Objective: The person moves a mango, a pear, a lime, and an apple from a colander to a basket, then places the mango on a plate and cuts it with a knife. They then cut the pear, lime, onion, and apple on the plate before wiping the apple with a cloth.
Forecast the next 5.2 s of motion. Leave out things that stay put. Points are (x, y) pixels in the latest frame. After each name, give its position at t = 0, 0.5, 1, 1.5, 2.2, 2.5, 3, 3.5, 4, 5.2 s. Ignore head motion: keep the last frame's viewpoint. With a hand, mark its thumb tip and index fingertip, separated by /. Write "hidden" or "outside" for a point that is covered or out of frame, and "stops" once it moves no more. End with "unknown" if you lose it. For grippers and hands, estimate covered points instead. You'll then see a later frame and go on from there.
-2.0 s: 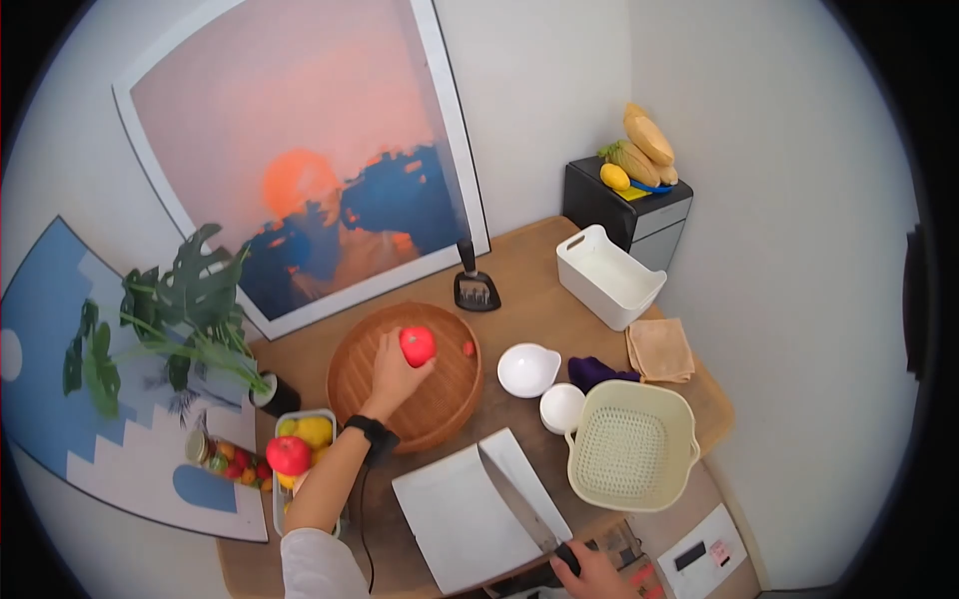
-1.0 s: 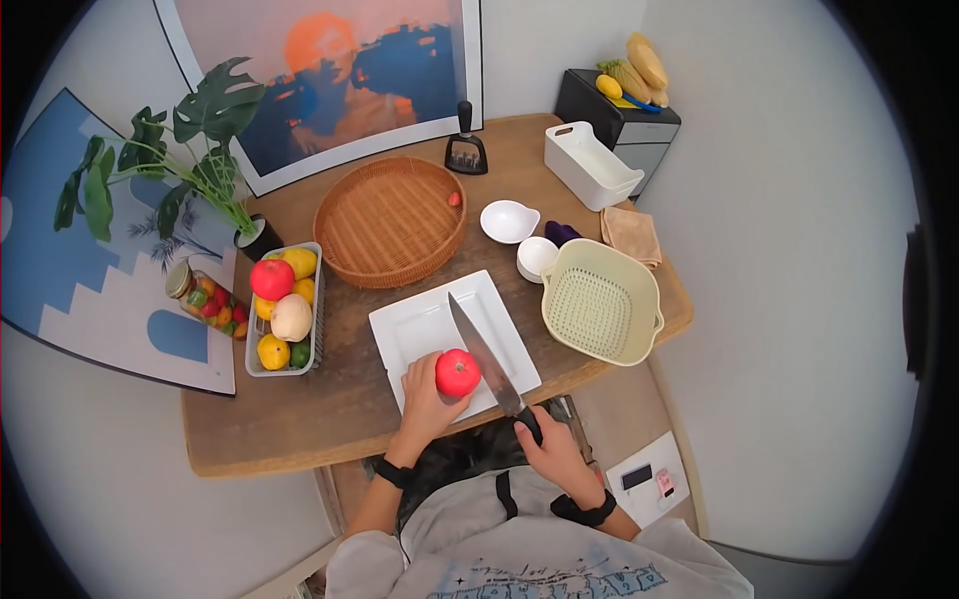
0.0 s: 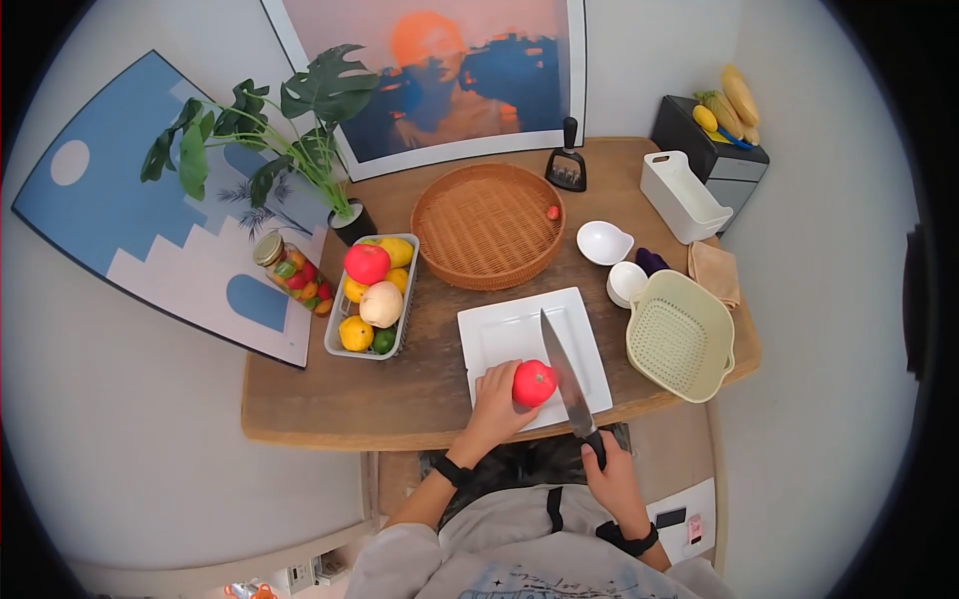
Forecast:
large red apple: (533, 383) (532, 386) (536, 386) (527, 383) (529, 383) (528, 382) (530, 383) (531, 385) (471, 382) (334, 313)
left hand: (540, 404)/(524, 360) (540, 407)/(522, 364) (543, 407)/(526, 363) (538, 403)/(520, 362) (538, 403)/(520, 360) (538, 403)/(520, 360) (540, 404)/(521, 360) (543, 405)/(523, 365) (482, 400)/(449, 364) (327, 315)/(311, 306)

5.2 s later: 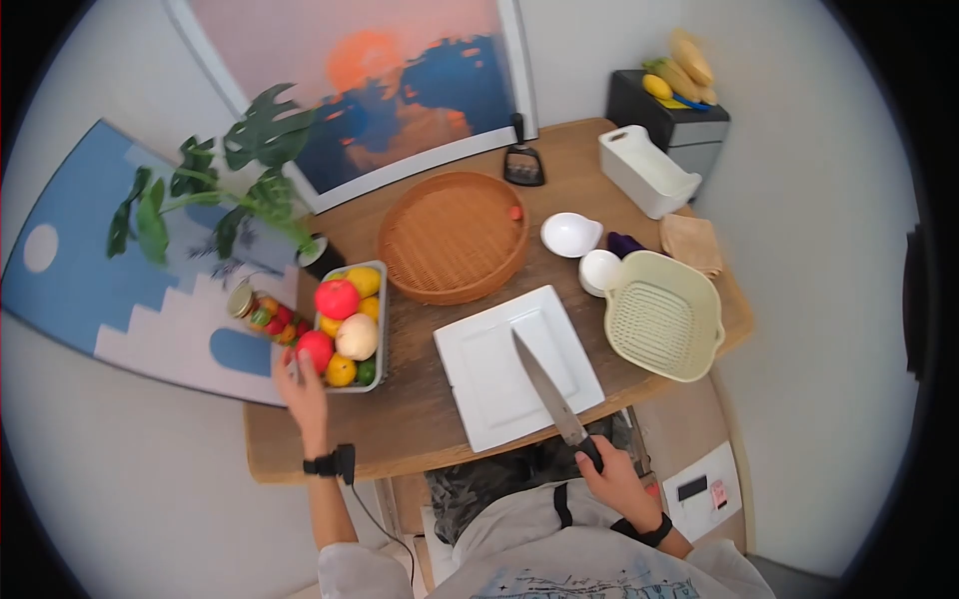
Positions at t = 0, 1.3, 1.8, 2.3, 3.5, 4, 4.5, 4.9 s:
black-handled kitchen knife: (554, 400) (617, 291) (572, 370) (568, 404) (571, 386) (541, 401) (547, 398) (549, 400)
tiny pink-red fruit: (514, 213) (514, 213) (514, 213) hidden (510, 381) (508, 382) (522, 382) (523, 381)
left hand: (305, 357)/(289, 351) (423, 426)/(428, 441) (399, 391)/(405, 410) (502, 220)/(494, 216) (508, 390)/(502, 377) (517, 397)/(511, 382) stops
right hand: (580, 456)/(584, 446) (659, 345)/(658, 339) (607, 421)/(605, 418) (598, 446)/(595, 448) (595, 440)/(596, 436) (566, 447)/(570, 437) stops

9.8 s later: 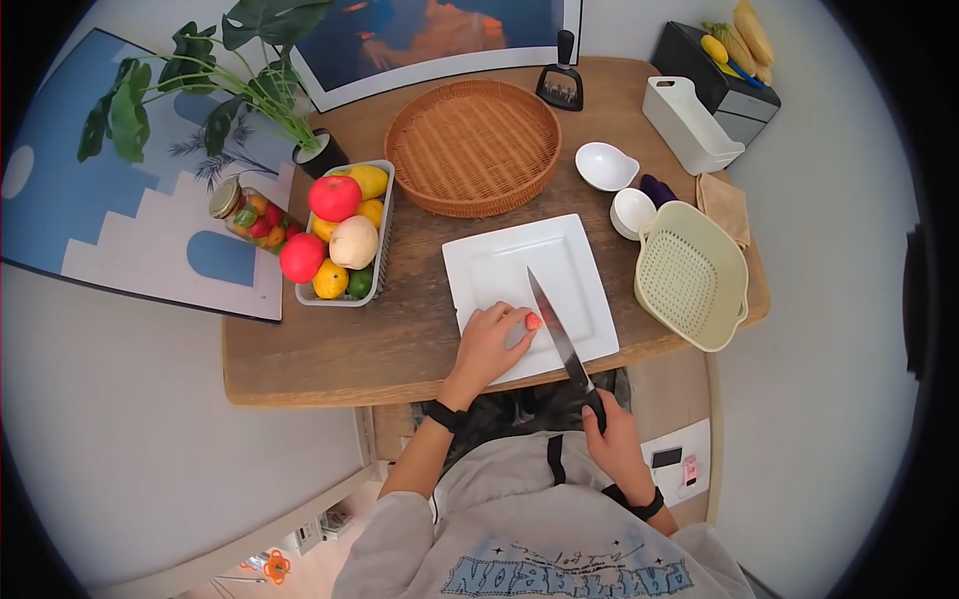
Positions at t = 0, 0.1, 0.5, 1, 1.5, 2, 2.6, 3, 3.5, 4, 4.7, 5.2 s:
black-handled kitchen knife: (565, 347) (566, 348) (566, 351) (563, 353) (576, 355) (599, 338) (580, 310) (675, 299) (758, 269) (730, 231) (714, 220) (718, 219)
tiny pink-red fruit: (532, 320) (533, 321) (515, 317) (349, 284) (363, 279) stops
left hand: (529, 333)/(528, 316) (530, 333)/(527, 317) (516, 329)/(508, 317) (360, 296)/(342, 286) (368, 298)/(353, 288) (420, 354)/(417, 380) (430, 357)/(432, 379) (435, 357)/(433, 378) (438, 355)/(434, 377) stops
right hand: (587, 409)/(593, 392) (587, 410)/(593, 394) (588, 414)/(595, 397) (587, 414)/(591, 397) (595, 417)/(601, 402) (613, 405)/(618, 390) (601, 371)/(601, 359) (684, 364)/(677, 352) (759, 319)/(760, 311) (742, 271)/(749, 262) (734, 267)/(736, 258) (737, 266)/(740, 257)

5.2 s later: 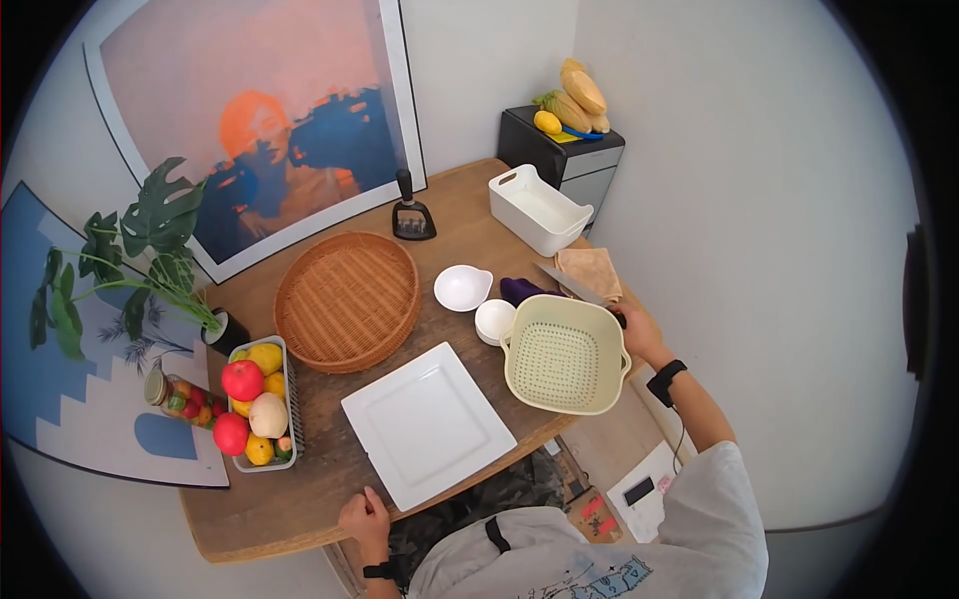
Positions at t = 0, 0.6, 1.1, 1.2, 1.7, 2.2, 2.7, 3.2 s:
black-handled kitchen knife: (578, 291) (526, 251) (485, 247) (483, 248) (497, 260) stops
pale green colander: (565, 355) (565, 355) (565, 355) (565, 355) (565, 355) (553, 372) (548, 383) (556, 374)
right hand: (610, 322)/(612, 312) (559, 275)/(562, 265) (511, 268)/(516, 261) (510, 271)/(515, 265) (564, 259)/(564, 260) (604, 331)/(597, 340) (607, 359)/(600, 358) (607, 318)/(610, 320)

